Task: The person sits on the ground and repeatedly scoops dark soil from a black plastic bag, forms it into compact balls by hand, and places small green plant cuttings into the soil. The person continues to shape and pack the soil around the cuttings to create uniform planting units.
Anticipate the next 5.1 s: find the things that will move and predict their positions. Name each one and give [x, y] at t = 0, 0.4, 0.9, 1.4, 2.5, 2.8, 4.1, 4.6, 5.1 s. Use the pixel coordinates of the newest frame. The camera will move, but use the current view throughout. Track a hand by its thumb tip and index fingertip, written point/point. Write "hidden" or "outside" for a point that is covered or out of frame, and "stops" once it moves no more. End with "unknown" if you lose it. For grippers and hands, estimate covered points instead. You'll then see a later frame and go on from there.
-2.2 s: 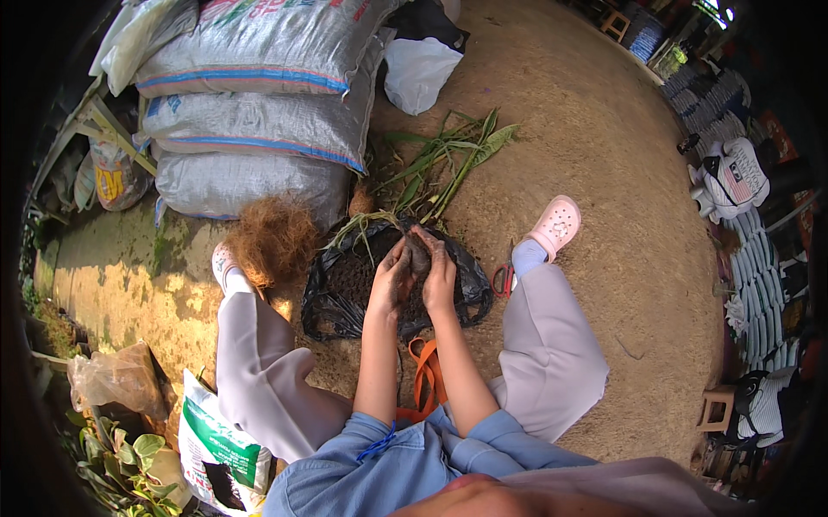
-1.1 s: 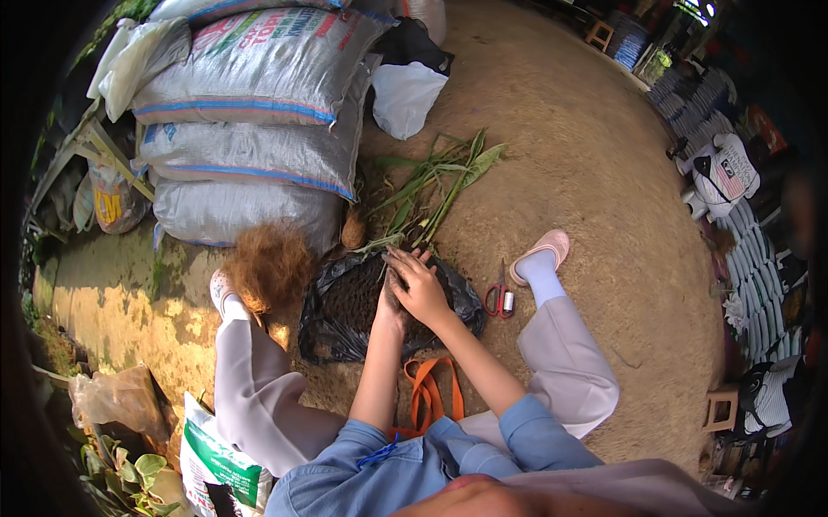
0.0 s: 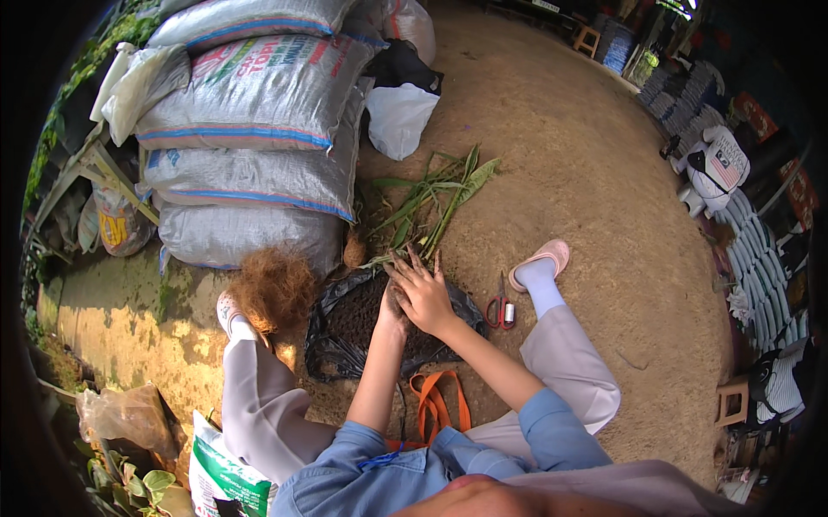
soil ball with green plant cutting: [401, 293] [406, 294] [402, 294] [402, 293] [401, 286] [395, 296] [418, 279] [421, 275] [417, 281]
left hand: [394, 271]/[407, 259] [396, 276]/[407, 264] [391, 273]/[406, 263] [392, 270]/[408, 257] [392, 262]/[413, 257] [389, 267]/[416, 256] [396, 256]/[417, 250] [401, 255]/[421, 250] [402, 260]/[424, 250]
right hand: [396, 292]/[387, 264] [401, 288]/[396, 258] [400, 292]/[396, 268] [399, 291]/[397, 271] [435, 276]/[429, 254] [389, 299]/[388, 277] [418, 285]/[424, 265] [426, 283]/[428, 268] [419, 288]/[415, 270]

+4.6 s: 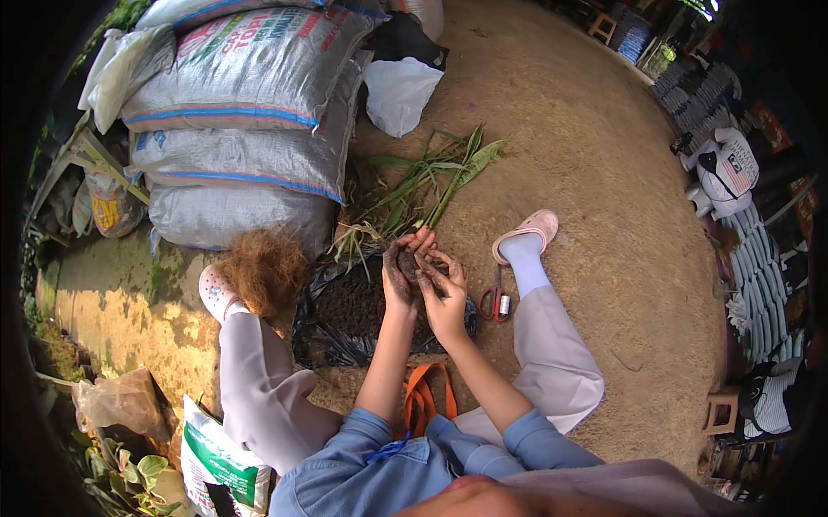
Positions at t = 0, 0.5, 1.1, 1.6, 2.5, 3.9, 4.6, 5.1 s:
soil ball with green plant cutting: [411, 268] [406, 274] [394, 289] [387, 290] [393, 284] [387, 290] [392, 286] [410, 300]
left hand: [391, 244]/[413, 240] [392, 249]/[415, 240] [394, 260]/[423, 248] [373, 264]/[389, 252] [383, 261]/[396, 248] [377, 267]/[392, 257] [388, 271]/[403, 262] [406, 273]/[417, 276]
right hand: [416, 276]/[418, 260] [408, 282]/[405, 263] [401, 278]/[401, 259] [380, 294]/[370, 264] [394, 283]/[391, 250] [380, 288]/[372, 263] [388, 285]/[383, 260] [432, 283]/[430, 261]

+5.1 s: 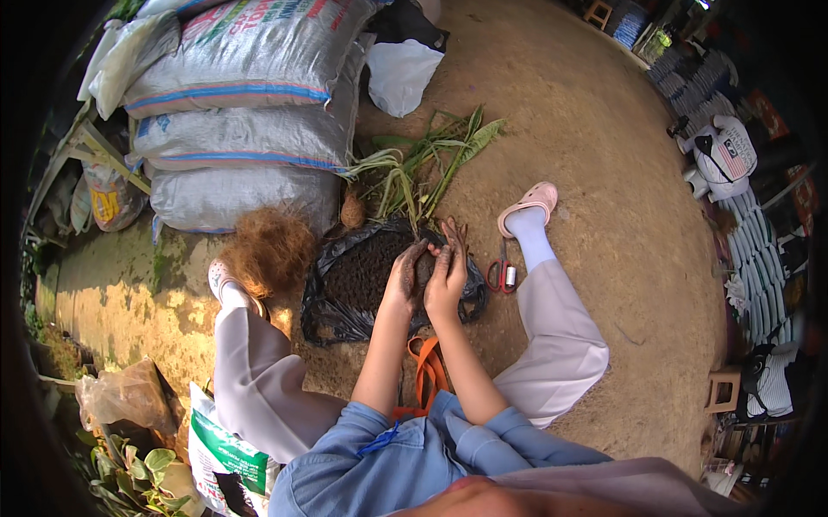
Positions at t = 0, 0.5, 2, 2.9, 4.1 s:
soil ball with green plant cutting: [423, 266] [428, 271] [407, 269] [409, 267] [402, 270]
left hand: [417, 241]/[428, 244] [417, 236]/[422, 250] [381, 242]/[397, 253] [394, 236]/[407, 248] [381, 240]/[394, 249]
right hand: [445, 247]/[442, 227] [467, 237]/[450, 217] [415, 276]/[416, 269] [422, 272]/[422, 262] [414, 284]/[415, 269]

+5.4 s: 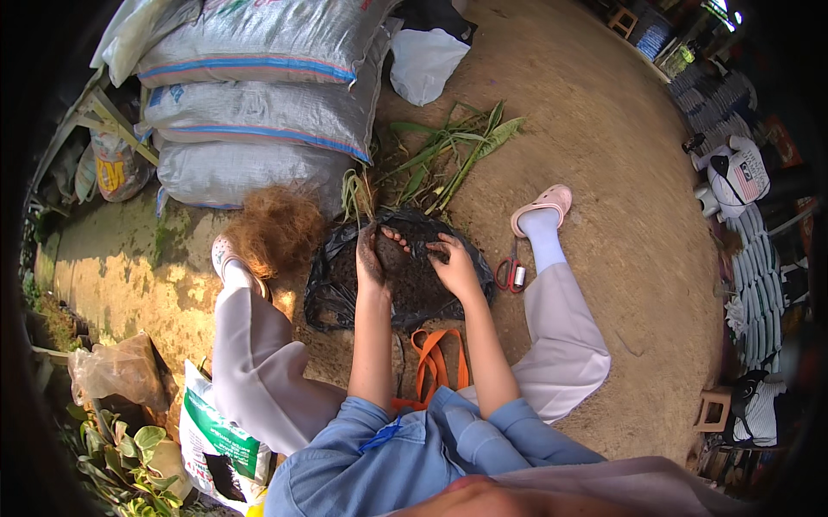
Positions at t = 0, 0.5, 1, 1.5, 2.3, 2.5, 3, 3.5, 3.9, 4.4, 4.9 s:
soil ball with green plant cutting: [386, 253] [412, 250] [421, 257] [427, 256] [426, 257] [434, 261] [433, 261] [438, 260] [437, 250] [447, 252] [438, 256]
left hand: [370, 222]/[385, 234] [395, 228]/[412, 224] [409, 223]/[416, 231] [405, 225]/[420, 238] [406, 235]/[425, 244] [409, 227]/[427, 239] [417, 231]/[442, 217] [418, 225]/[449, 220] [412, 220]/[438, 218] [431, 224]/[452, 230] [419, 233]/[447, 239]
right hand: [436, 255]/[436, 238] [411, 233]/[413, 212] [452, 210]/[456, 194] [467, 217]/[471, 206] [448, 211]/[447, 203] [465, 205]/[452, 197] [447, 214]/[442, 200] [466, 214]/[461, 202] [466, 221]/[450, 198] [479, 206]/[468, 190] [471, 223]/[474, 201]

